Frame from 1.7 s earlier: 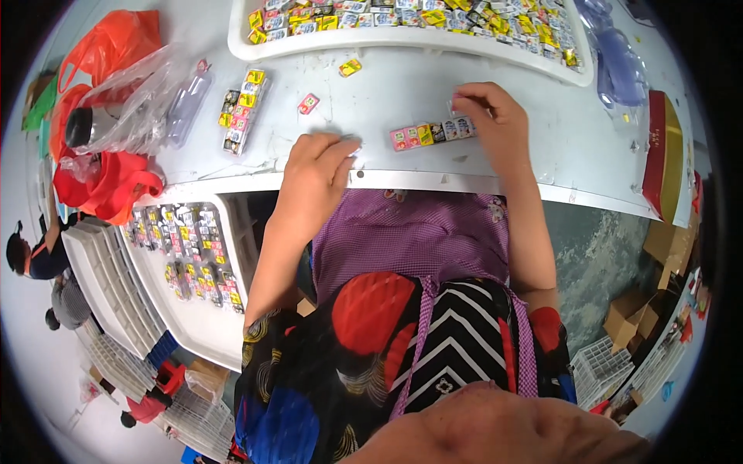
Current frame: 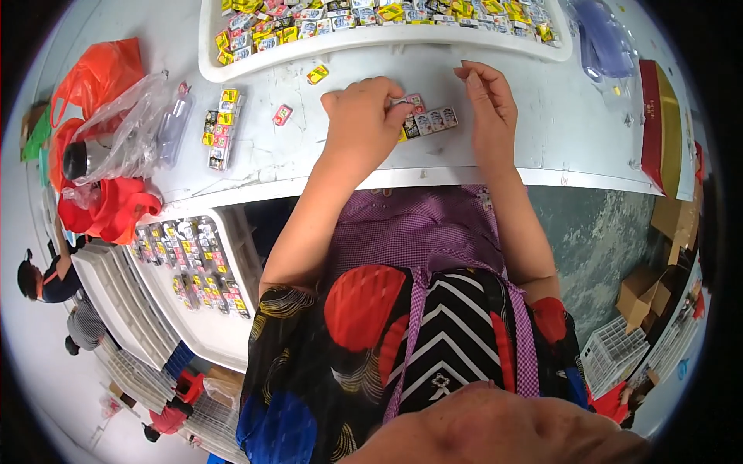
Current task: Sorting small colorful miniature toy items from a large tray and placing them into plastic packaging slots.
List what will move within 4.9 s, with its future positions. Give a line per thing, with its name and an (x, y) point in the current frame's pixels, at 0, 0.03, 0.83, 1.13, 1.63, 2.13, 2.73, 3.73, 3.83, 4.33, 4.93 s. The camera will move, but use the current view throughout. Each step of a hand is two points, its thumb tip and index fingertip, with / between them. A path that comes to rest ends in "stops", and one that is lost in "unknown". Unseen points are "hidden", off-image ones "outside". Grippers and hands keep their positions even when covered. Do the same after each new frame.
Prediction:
filled clear blister pack: (420, 122) (420, 122) (420, 122) (409, 127) (408, 126) (412, 126) (379, 130) (225, 124) (233, 118) (184, 213) (195, 295)
filled clear blister pack: (222, 129) (222, 129) (222, 129) (222, 129) (222, 129) (222, 129) (222, 129) (246, 115) (253, 109) (205, 195) (205, 289)
left hand: (403, 108)/(394, 105) (399, 107)/(391, 103) (424, 11)/outside (411, 19)/outside (394, 125)/(386, 102) (385, 117)/(385, 97) (347, 104)/(336, 109) (238, 103)/(229, 108) (246, 100)/(238, 107) (192, 194)/(186, 174) (198, 289)/(193, 282)
right hand: (470, 80)/(459, 66) (471, 79)/(460, 65) (450, 84)/(447, 70) (423, 96)/(417, 82) (412, 105)/(408, 90) (420, 98)/(416, 83) (456, 81)/(447, 69) (253, 123)/(263, 89) (261, 109)/(271, 82) (247, 175)/(240, 118) (255, 178)/(246, 132)

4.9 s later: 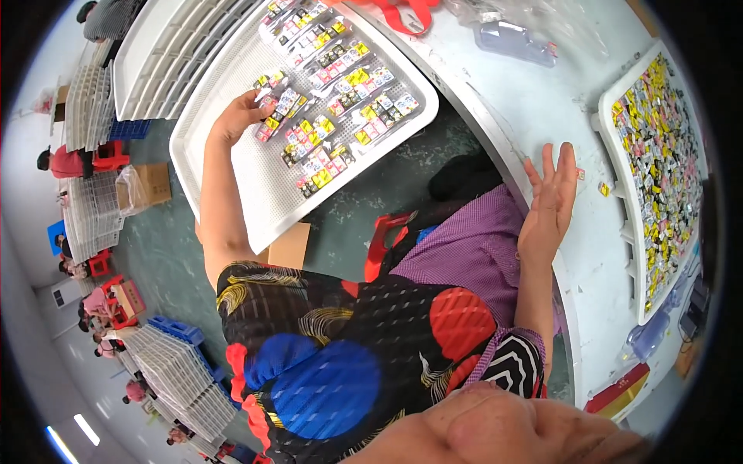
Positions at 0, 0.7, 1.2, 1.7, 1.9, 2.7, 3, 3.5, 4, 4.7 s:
stack of empty clear blister packs: (514, 43) (514, 43) (514, 43) (526, 48) (515, 42) (562, 304) (572, 298) (573, 280) (575, 285) (577, 273)
clear blister pack: hidden hidden hidden hidden hidden hidden hidden hidden (574, 288) (603, 284)
left hand: (272, 109)/(272, 97) (259, 68)/(247, 61) (250, 74)/(248, 76) (489, 54)/(497, 39) (489, 41)/(491, 36) (545, 289)/(556, 278) (557, 285)/(558, 278) (572, 279)/(569, 276) (565, 277)/(564, 271) (561, 271)/(563, 261)
right hand: (551, 180)/(567, 148) (575, 192)/(583, 160) (622, 256)/(632, 236) (581, 239)/(605, 229) (581, 237)/(604, 231) (563, 311)/(577, 303) (576, 308)/(576, 311) (600, 333)/(610, 337) (580, 299)/(589, 294) (584, 282)/(583, 283)

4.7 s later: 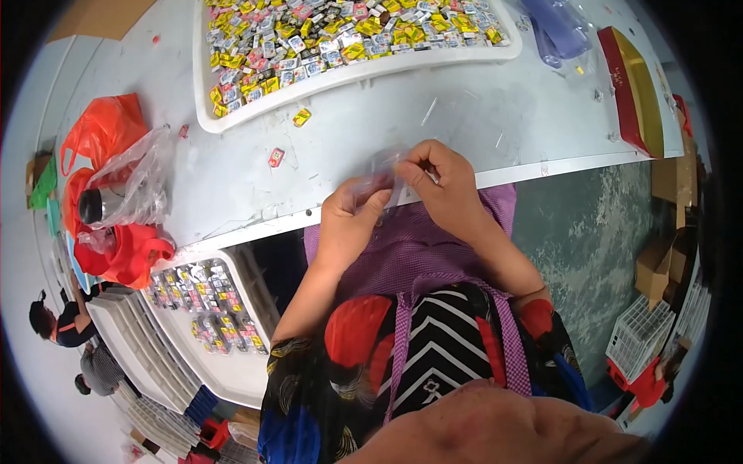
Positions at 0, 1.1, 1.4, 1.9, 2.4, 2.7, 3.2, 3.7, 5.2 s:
stack of empty clear blister packs: (381, 180) (294, 196) (302, 191) (234, 179) (197, 183) stops
clear blister pack: (447, 118) (447, 118) (447, 118) (447, 118) (447, 118) (435, 112) hidden hidden (385, 118)
clear blister pack: (397, 168) (372, 149) (348, 165) (336, 170) (326, 168) (329, 160) (336, 161) (313, 163) (332, 162)
yellow miniature toy: (302, 117) (302, 117) (302, 117) (302, 117) (302, 117) (302, 117) (302, 117) hidden (348, 159)
left hand: (383, 192)/(381, 178) (302, 197)/(306, 184) (310, 199)/(309, 192) (237, 201)/(225, 191) (280, 199)/(268, 174) (317, 200)/(313, 177) (323, 187)/(319, 168) (285, 159)/(290, 142) (345, 172)/(344, 163)
right hand: (401, 166)/(404, 166) (380, 133)/(381, 103) (357, 152)/(360, 123) (348, 158)/(345, 134) (323, 169)/(327, 126) (380, 155)/(358, 133) (407, 138)/(394, 113) (330, 125)/(306, 121) (364, 165)/(355, 157)

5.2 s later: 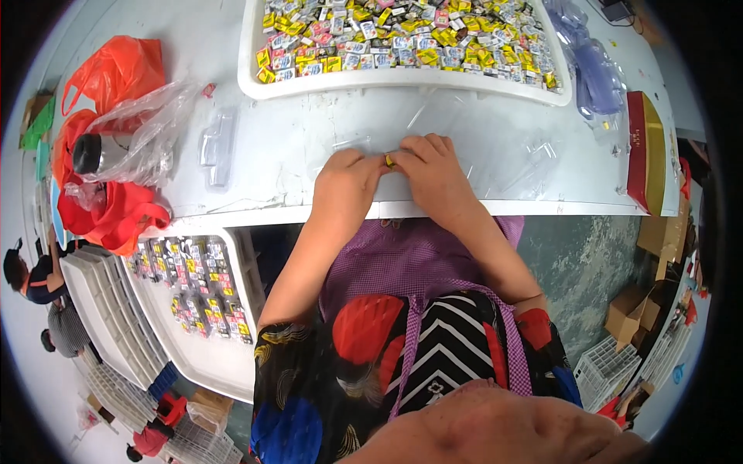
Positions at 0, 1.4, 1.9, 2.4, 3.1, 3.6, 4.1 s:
clear blister pack: (371, 159) (360, 169) stops
pink miniature toy: hidden (319, 22) (370, 155) (356, 147) (360, 168) stops
black miniature toy: hidden hidden hidden hidden hidden (322, 178) (347, 175)
left hand: (379, 172)/(380, 162) (337, 30)/(337, 16) (366, 156)/(378, 143) (358, 158)/(360, 145) (361, 180)/(351, 160) (327, 185)/(331, 160) (343, 176)/(349, 168)
right hand: (399, 168)/(393, 159) (482, 33)/(486, 24) (490, 29)/(491, 18) (497, 25)/(496, 15) (502, 22)/(503, 12) (510, 20)/(513, 12) (500, 24)/(504, 15)

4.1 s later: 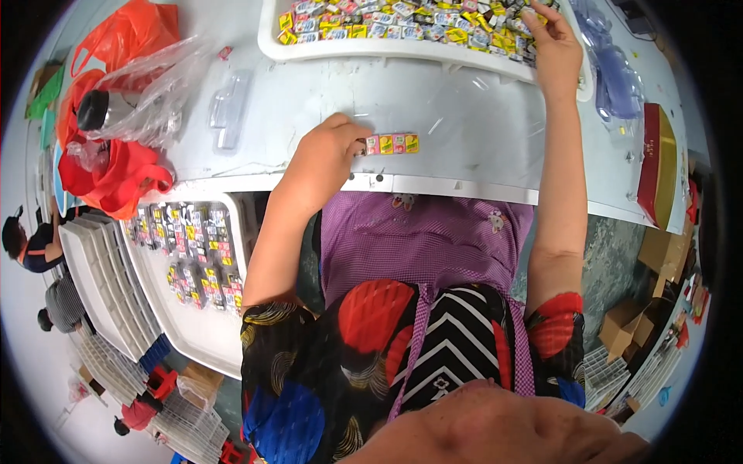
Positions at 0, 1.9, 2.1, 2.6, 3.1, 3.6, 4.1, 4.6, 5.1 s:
left hand: (357, 147)/(364, 140) (352, 21)/(350, 10) (352, 18)/(355, 11) (336, 144)/(337, 134) (333, 147)/(333, 125) (317, 144)/(313, 120) (327, 142)/(323, 128) (338, 145)/(337, 138) (373, 128)/(368, 101)
right hand: (526, 16)/(531, 9) (515, 17)/(518, 6) (516, 17)/(520, 8) (521, 17)/(525, 10) (520, 16)/(524, 9) (521, 25)/(525, 17) (521, 16)/(525, 9) (533, 11)/(538, 2) (400, 100)/(395, 78)

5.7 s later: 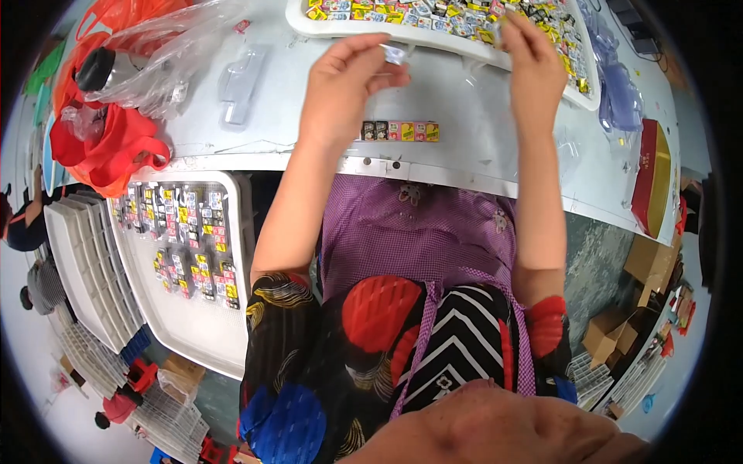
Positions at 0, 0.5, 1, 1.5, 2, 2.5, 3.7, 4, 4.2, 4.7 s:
clear blister pack: (396, 128) (396, 128) (393, 127) (392, 126) (394, 128) (381, 125) (378, 121) (381, 118) (377, 121) (297, 98)
pink miniature toy: (419, 131) (419, 131) (419, 131) (419, 131) (419, 131) hidden hidden hidden hidden (308, 74)
yellow miniature toy: (432, 132) (432, 132) (432, 132) (432, 132) (432, 132) hidden hidden hidden hidden (313, 64)
yellow miniature toy: (406, 131) (406, 131) (406, 131) (406, 131) (406, 131) hidden hidden hidden hidden (304, 86)
pink miniature toy: (394, 130) (394, 130) (394, 130) (394, 130) (394, 130) hidden hidden hidden hidden (300, 97)
black miniature toy: (381, 130) (381, 130) (381, 130) (381, 130) (381, 130) (380, 130) hidden hidden (376, 126) (294, 110)
black miniature toy: (368, 130) (368, 130) hidden hidden hidden (368, 125) hidden hidden (366, 131) (292, 121)
white and blue miniature toy: hidden hidden hidden hidden hidden (356, 129) hidden hidden (351, 138) (285, 134)
white and blue miniature toy: (395, 53) (382, 111) (378, 114) (381, 114) hidden hidden hidden hidden (365, 111) (279, 96)
white and blue miniature toy: hidden (416, 103) (412, 110) (408, 119) (408, 119) hidden hidden hidden hidden hidden
yellow miniature toy: (498, 16) (423, 90) (412, 97) (402, 103) (397, 118) hidden hidden hidden (377, 103) (283, 85)
left hand: (378, 52)/(386, 42) (377, 101)/(380, 94) (366, 110)/(384, 100) (366, 123)/(377, 108) (372, 132)/(383, 118) (363, 148)/(359, 105) (363, 113)/(365, 89) (367, 99)/(365, 96) (344, 103)/(341, 104) (268, 111)/(261, 111)
right hand: (495, 34)/(495, 21) (421, 97)/(416, 83) (426, 107)/(402, 101) (416, 108)/(403, 100) (404, 114)/(394, 109) (395, 160)/(385, 118) (379, 184)/(372, 122) (381, 182)/(377, 120) (393, 179)/(390, 118) (434, 155)/(442, 136)

